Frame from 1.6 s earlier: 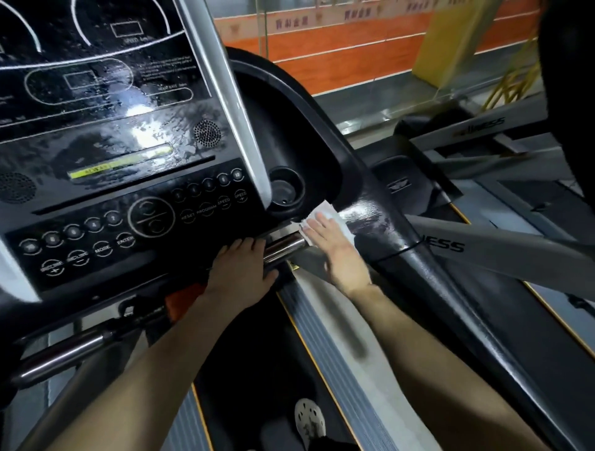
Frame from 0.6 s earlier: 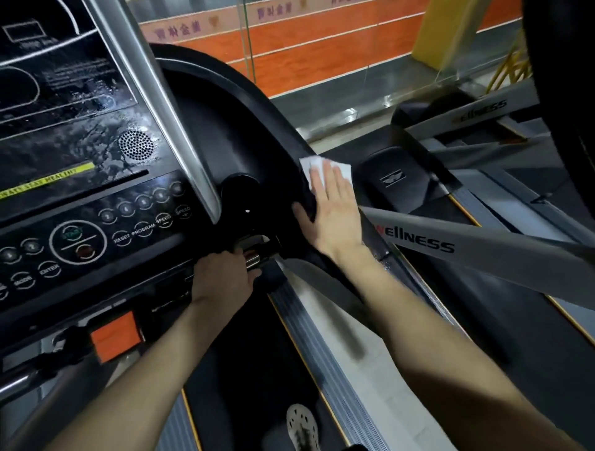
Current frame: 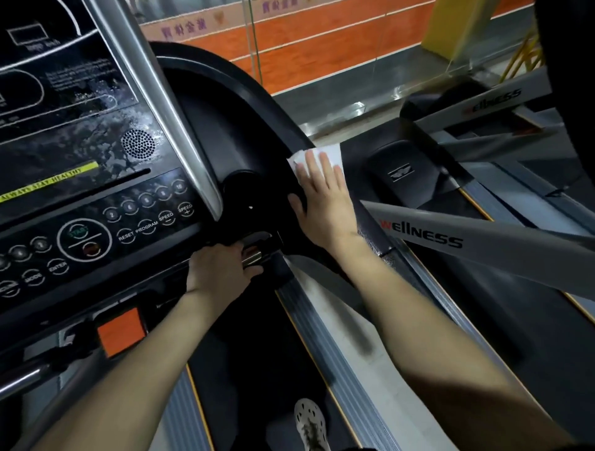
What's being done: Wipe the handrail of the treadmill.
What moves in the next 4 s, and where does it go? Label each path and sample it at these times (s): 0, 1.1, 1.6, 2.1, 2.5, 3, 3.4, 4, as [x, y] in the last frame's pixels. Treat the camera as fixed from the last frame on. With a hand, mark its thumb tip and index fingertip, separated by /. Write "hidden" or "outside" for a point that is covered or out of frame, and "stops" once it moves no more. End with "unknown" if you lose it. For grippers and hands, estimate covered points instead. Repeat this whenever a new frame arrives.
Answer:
white cleaning wipe: [317, 163] [348, 198] [366, 214] [368, 216] [385, 258] [347, 240] [397, 285] [369, 263]
left hand: [264, 263]/[239, 251] [307, 249]/[343, 179] [311, 248]/[346, 178] [311, 246]/[346, 179] [319, 231]/[351, 178] [316, 218]/[349, 178] [315, 218]/[349, 180] [313, 216]/[350, 185]
right hand: [299, 195]/[310, 166] [339, 211]/[363, 194] [341, 220]/[369, 211] [347, 211]/[368, 211] [337, 249]/[384, 244] [335, 251]/[344, 228] [381, 300]/[398, 283] [352, 285]/[368, 262]

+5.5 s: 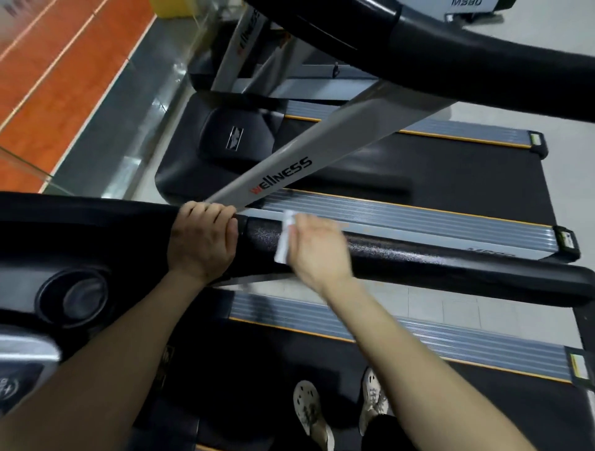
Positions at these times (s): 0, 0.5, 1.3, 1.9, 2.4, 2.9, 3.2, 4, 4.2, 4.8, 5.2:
white cleaning wipe: [287, 235] [405, 250] [390, 252] [486, 269] [512, 268] [549, 269] [571, 279] [398, 249] [467, 266] [473, 268] [286, 225]
left hand: [230, 215]/[227, 210] [255, 222]/[248, 205] [351, 269]/[314, 220] [377, 270]/[359, 231] [389, 265]/[362, 226] [434, 267]/[417, 235] [432, 267]/[418, 236] [374, 274]/[345, 224] [356, 263]/[334, 224] [323, 253]/[311, 206] [282, 250]/[252, 209]
right hand: [297, 228]/[300, 230] [421, 244]/[423, 255] [405, 251]/[400, 244] [512, 256]/[511, 269] [541, 259]/[534, 267] [586, 270]/[565, 267] outside/[591, 282] [400, 251]/[402, 254] [492, 256]/[489, 259] [494, 257]/[496, 267] [293, 238]/[298, 229]

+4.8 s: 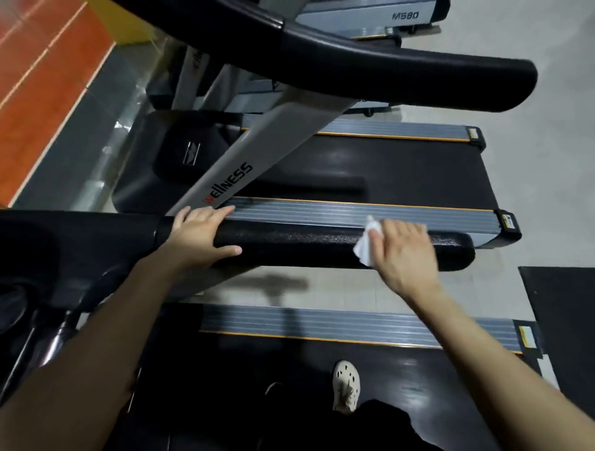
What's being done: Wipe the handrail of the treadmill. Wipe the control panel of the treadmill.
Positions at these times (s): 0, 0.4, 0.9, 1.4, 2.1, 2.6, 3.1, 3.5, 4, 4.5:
white cleaning wipe: [367, 242] [199, 221] [183, 227] [97, 227] outside outside outside outside outside outside
left hand: [239, 244]/[228, 203] [196, 245]/[171, 211] [174, 239]/[153, 200] [18, 282]/outside outside outside outside outside outside outside
right hand: [382, 229]/[386, 239] [205, 232]/[213, 224] [186, 225]/[193, 220] [104, 248]/[86, 218] outside outside [11, 233]/outside outside outside outside

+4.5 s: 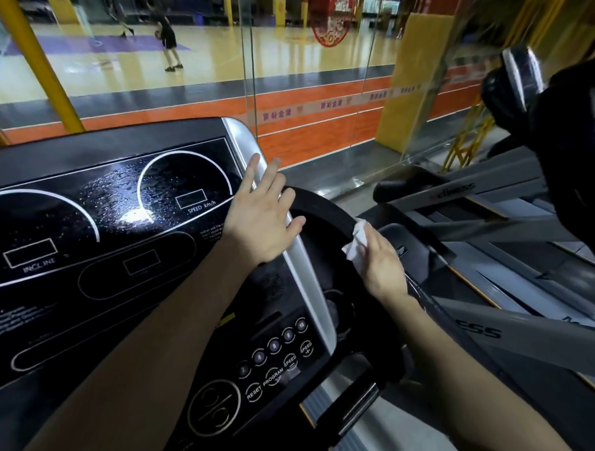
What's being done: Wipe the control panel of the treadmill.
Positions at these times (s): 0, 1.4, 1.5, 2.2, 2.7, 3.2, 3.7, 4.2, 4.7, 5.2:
white cleaning wipe: [357, 244] [330, 226] [284, 181] [248, 195] [256, 208] [258, 213] [242, 176] [27, 165] outside outside
left hand: [304, 214]/[279, 195] [273, 216]/[272, 179] [246, 209]/[241, 170] [168, 157]/[144, 121] [181, 157]/[139, 119] [170, 156]/[136, 118] [162, 164]/[138, 119] outside outside outside
right hand: [358, 246]/[364, 225] [336, 216]/[332, 194] [290, 179]/[285, 151] [258, 207]/[255, 167] [259, 230]/[260, 189] [265, 226]/[258, 191] [247, 187]/[247, 149] [48, 200]/[2, 145] outside outside

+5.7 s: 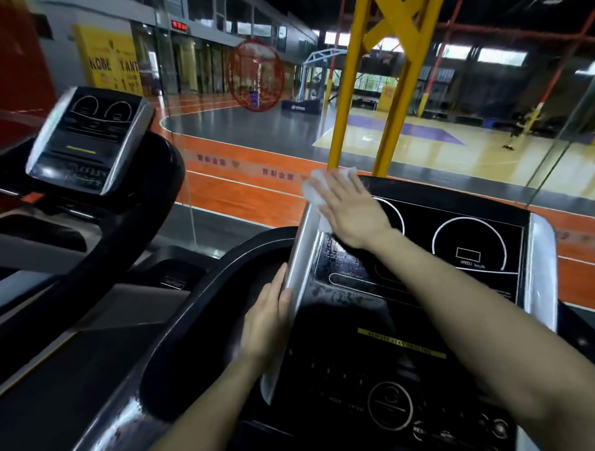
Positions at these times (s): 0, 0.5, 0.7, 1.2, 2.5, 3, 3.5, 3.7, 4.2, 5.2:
white cleaning wipe: [325, 189] [335, 186] [292, 266] [302, 231] [308, 293] [327, 273] [271, 322] [290, 263] [253, 335] [268, 402]
left hand: [286, 289]/[285, 262] [285, 288]/[284, 263] [284, 288]/[291, 277] [285, 293]/[283, 266] [287, 293]/[282, 270] [284, 298]/[282, 267] [278, 342]/[273, 326] [273, 351]/[273, 321] [230, 422]/[214, 402] [230, 423]/[223, 395]
right hand: [321, 200]/[315, 171] [321, 202]/[325, 172] [294, 273]/[284, 242] [305, 243]/[300, 211] [333, 297]/[327, 298] [337, 298]/[329, 283] [293, 321]/[285, 317] [301, 284]/[290, 274] [286, 333]/[275, 331] [307, 413]/[298, 411]

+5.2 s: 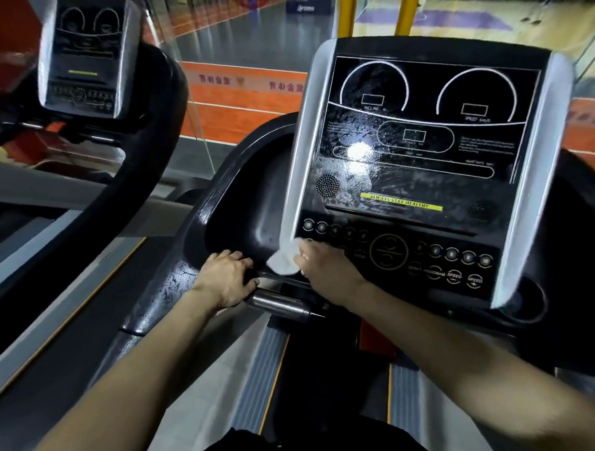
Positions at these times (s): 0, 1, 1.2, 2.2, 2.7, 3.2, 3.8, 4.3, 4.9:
white cleaning wipe: [286, 259] [333, 227] [321, 227] [350, 237] [356, 263] [325, 261] [291, 258] [300, 258] [402, 286]
left hand: [259, 279]/[251, 263] [284, 229]/[281, 217] [283, 229]/[279, 216] [326, 307]/[320, 269] [323, 305]/[326, 267] [305, 311]/[288, 285] [299, 312]/[282, 282] [299, 312]/[282, 283] [351, 284]/[345, 269]
right hand: [319, 265]/[311, 264] [331, 255]/[331, 224] [341, 244]/[341, 228] [363, 256]/[354, 225] [366, 275]/[359, 268] [344, 270]/[332, 271] [310, 261]/[304, 264] [313, 266]/[308, 267] [417, 297]/[404, 297]

